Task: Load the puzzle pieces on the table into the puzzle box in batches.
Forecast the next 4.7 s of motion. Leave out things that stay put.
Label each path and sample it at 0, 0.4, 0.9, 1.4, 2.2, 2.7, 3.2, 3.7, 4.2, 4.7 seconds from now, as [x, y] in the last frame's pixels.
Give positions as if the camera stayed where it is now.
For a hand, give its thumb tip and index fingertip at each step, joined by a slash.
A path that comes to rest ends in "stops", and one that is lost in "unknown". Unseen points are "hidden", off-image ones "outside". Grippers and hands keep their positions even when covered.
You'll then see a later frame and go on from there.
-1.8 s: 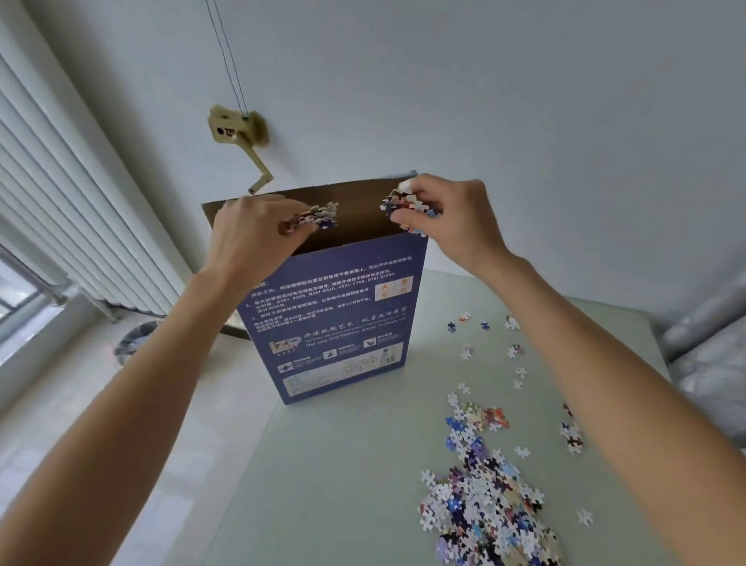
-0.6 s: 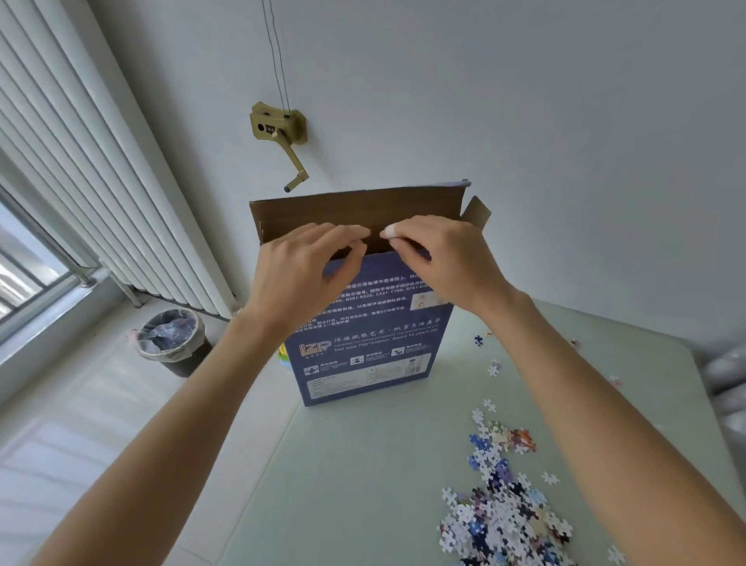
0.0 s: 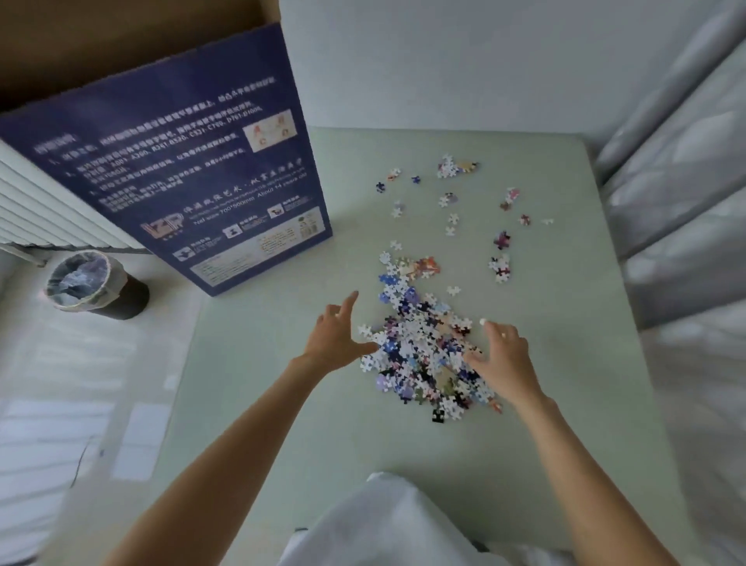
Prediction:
pile of loose puzzle pieces: [420, 344] [423, 347] [412, 350] [415, 371] [418, 361] stops
handful of puzzle pieces: hidden hidden hidden [396, 358] [383, 351] [371, 341] [226, 184] [91, 33] hidden hidden
handful of puzzle pieces: hidden hidden hidden [414, 355] [429, 337] [456, 340] [379, 212] outside [153, 20] hidden
left hand: [380, 343]/[356, 287] [421, 386]/[383, 321] [414, 384]/[392, 324] [404, 369]/[393, 332] [390, 354]/[386, 342] [385, 339]/[383, 337] [244, 178]/[250, 161] [97, 21]/[103, 11] [120, 63]/[131, 48] [109, 69]/[115, 49]
right hand: [466, 348]/[482, 320] [439, 365]/[455, 324] [424, 382]/[419, 305] [412, 372]/[419, 330] [425, 340]/[430, 321] [446, 345]/[454, 326] [364, 227]/[361, 208] [216, 4]/outside [144, 23]/[136, 4] [145, 29]/[127, 25]

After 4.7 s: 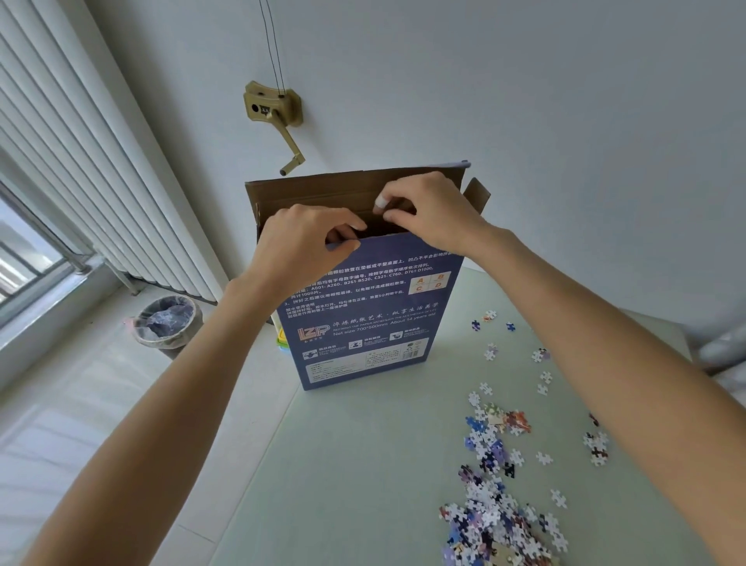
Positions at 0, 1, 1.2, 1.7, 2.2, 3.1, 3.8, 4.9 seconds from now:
pile of loose puzzle pieces: [495, 519] [511, 546] [507, 546] [503, 544] [508, 559] stops
handful of puzzle pieces: hidden hidden hidden hidden [474, 529] [470, 509] [369, 203] hidden
handful of puzzle pieces: hidden hidden [514, 553] [503, 538] [506, 532] [543, 519] [489, 197] hidden
left hand: [356, 236]/[365, 224] outside/[475, 482] outside/[484, 490] outside/[492, 503] [489, 547]/[479, 527] [483, 518]/[479, 501] [372, 210]/[376, 194] [353, 236]/[361, 226]
right hand: [386, 213]/[375, 207] outside outside/[531, 532] outside/[501, 484] [507, 543]/[502, 515] [541, 529]/[540, 498] [490, 208]/[496, 200] [406, 209]/[404, 213]

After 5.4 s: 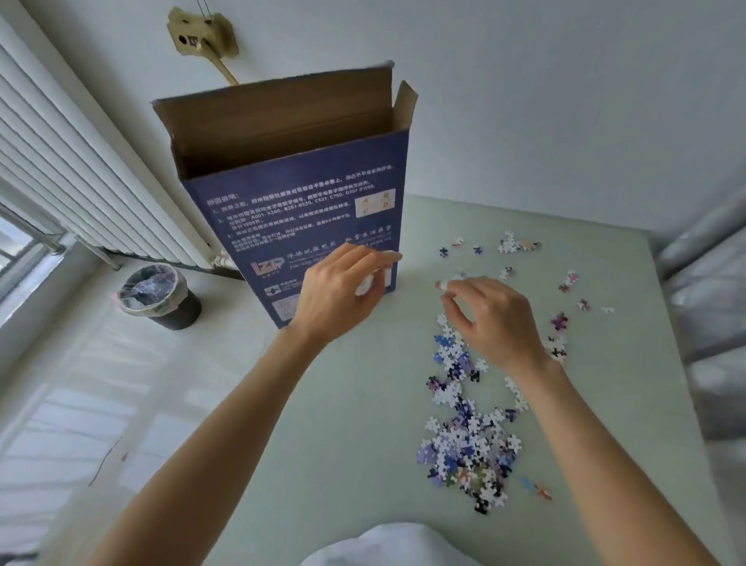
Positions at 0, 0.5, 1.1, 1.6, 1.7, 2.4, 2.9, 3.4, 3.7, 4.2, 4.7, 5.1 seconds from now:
pile of loose puzzle pieces: [469, 443] [474, 445] [462, 451] [469, 465] [472, 470] [468, 463] stops
handful of puzzle pieces: hidden hidden hidden hidden hidden [444, 445] [432, 436] [383, 275] [296, 105] hidden hidden hidden
handful of puzzle pieces: hidden hidden [461, 448] [465, 450] [468, 447] [473, 447] [493, 437] [492, 295] [409, 98] [329, 125] hidden hidden
left hand: [382, 265]/[395, 253] [460, 472]/[450, 401] [458, 465]/[448, 430] [469, 489]/[460, 424] [469, 477]/[460, 424] [458, 460]/[447, 441] [448, 442]/[441, 434] [412, 280]/[407, 268] [318, 103]/[312, 98] [300, 133]/[299, 131] [355, 226]/[361, 224] [444, 407]/[464, 364]
right hand: [445, 296]/[439, 290] [490, 454]/[513, 416] [464, 460]/[471, 424] [466, 453]/[473, 428] [469, 451]/[475, 429] [471, 458]/[473, 430] [484, 443]/[494, 420] [467, 304]/[475, 289] [383, 110]/[398, 97] [316, 132]/[319, 135] [404, 230]/[405, 220] [487, 438]/[499, 408]

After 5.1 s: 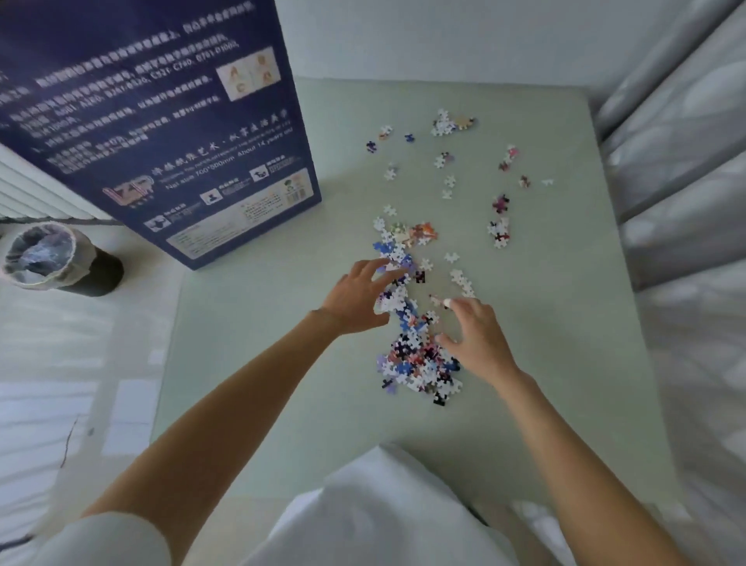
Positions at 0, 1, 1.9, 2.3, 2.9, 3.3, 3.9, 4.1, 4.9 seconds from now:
pile of loose puzzle pieces: [417, 356] [402, 351] [405, 309] stops
handful of puzzle pieces: hidden [391, 328] [360, 295] [153, 84] outside outside hidden hidden hidden
handful of puzzle pieces: hidden [405, 350] [434, 323] [367, 129] outside outside hidden hidden hidden
left hand: [390, 313]/[404, 264] [389, 338]/[398, 311] [370, 300]/[372, 288] [167, 79]/[170, 49] outside outside outside [137, 42]/[157, 27] [405, 196]/[392, 165]
right hand: [436, 333]/[445, 301] [404, 362]/[410, 332] [417, 332]/[427, 314] [345, 151]/[364, 135] outside outside outside [257, 53]/[256, 41] [515, 215]/[525, 194]

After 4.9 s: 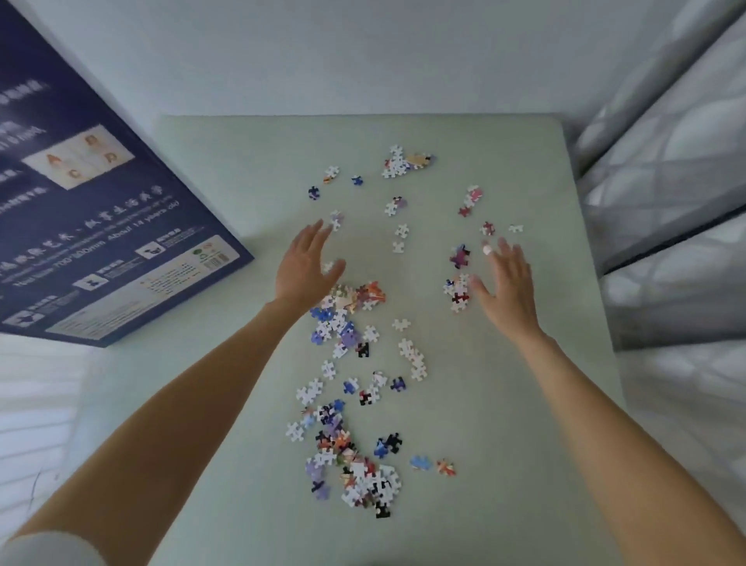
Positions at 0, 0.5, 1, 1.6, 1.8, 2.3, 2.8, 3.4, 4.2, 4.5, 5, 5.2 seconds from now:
pile of loose puzzle pieces: [350, 403] [350, 403] [360, 329] [367, 338] [374, 339] [364, 450] [322, 454] [326, 471] [310, 486] stops
handful of puzzle pieces: hidden hidden hidden hidden hidden hidden hidden [334, 407] [334, 412] [335, 412] [323, 418] [279, 393]
left hand: [343, 257]/[328, 221] [367, 170]/[350, 143] [387, 230]/[386, 206] [341, 291]/[331, 259] [366, 310]/[358, 276] [331, 406]/[355, 375] [319, 479]/[275, 402] [331, 424]/[327, 386] [322, 434]/[326, 394] [334, 428]/[326, 395] [313, 429]/[313, 414] [262, 412]/[265, 389]
right hand: [472, 276]/[485, 249] [430, 175]/[441, 148] [404, 232]/[399, 208] [454, 239]/[458, 217] [404, 317]/[409, 286] [429, 422]/[422, 395] [350, 445]/[356, 400] [327, 440]/[343, 383] [334, 421]/[333, 398] [336, 418]/[330, 395] [324, 429]/[331, 402] [285, 409]/[283, 384]

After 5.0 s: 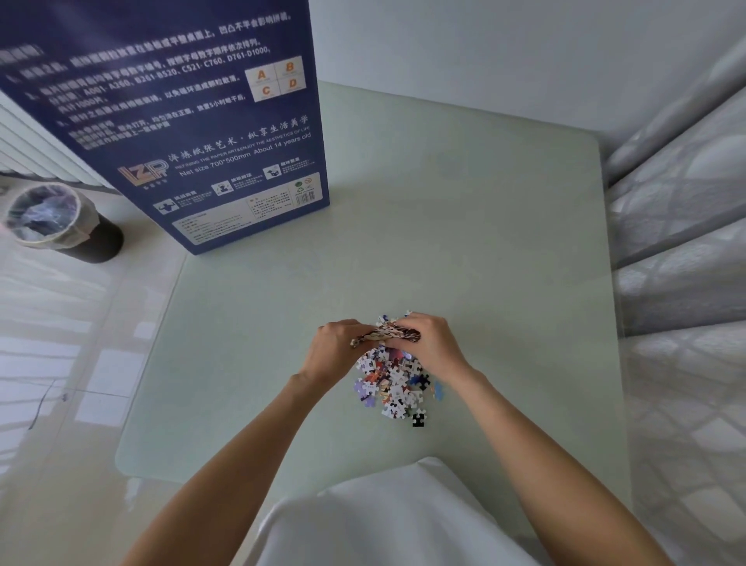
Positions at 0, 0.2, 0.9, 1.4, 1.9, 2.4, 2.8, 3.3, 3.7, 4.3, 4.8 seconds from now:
pile of loose puzzle pieces: [394, 382] [394, 382] [394, 382] [394, 382] [394, 382] [394, 382] [394, 382] [402, 384] [392, 388] [401, 409] [394, 391]
handful of puzzle pieces: [386, 334] [380, 290] outside outside hidden hidden hidden hidden hidden hidden hidden
handful of puzzle pieces: hidden hidden hidden hidden hidden hidden hidden hidden hidden [375, 375] [352, 354]
handful of puzzle pieces: hidden hidden hidden hidden hidden hidden hidden hidden hidden [397, 374] [408, 354]
left hand: [378, 340]/[377, 329] [367, 301]/[369, 285] outside outside outside [227, 136]/[238, 121] [378, 352]/[376, 291] [391, 420]/[385, 337] [386, 398]/[376, 344] [382, 382]/[383, 359] [363, 358]/[364, 349]
right hand: [386, 342]/[391, 324] [383, 303]/[381, 285] outside outside outside [324, 162]/[321, 144] [438, 371]/[451, 333] [404, 368]/[410, 317] [391, 414]/[388, 338] [396, 380]/[390, 357] [395, 359]/[399, 349]

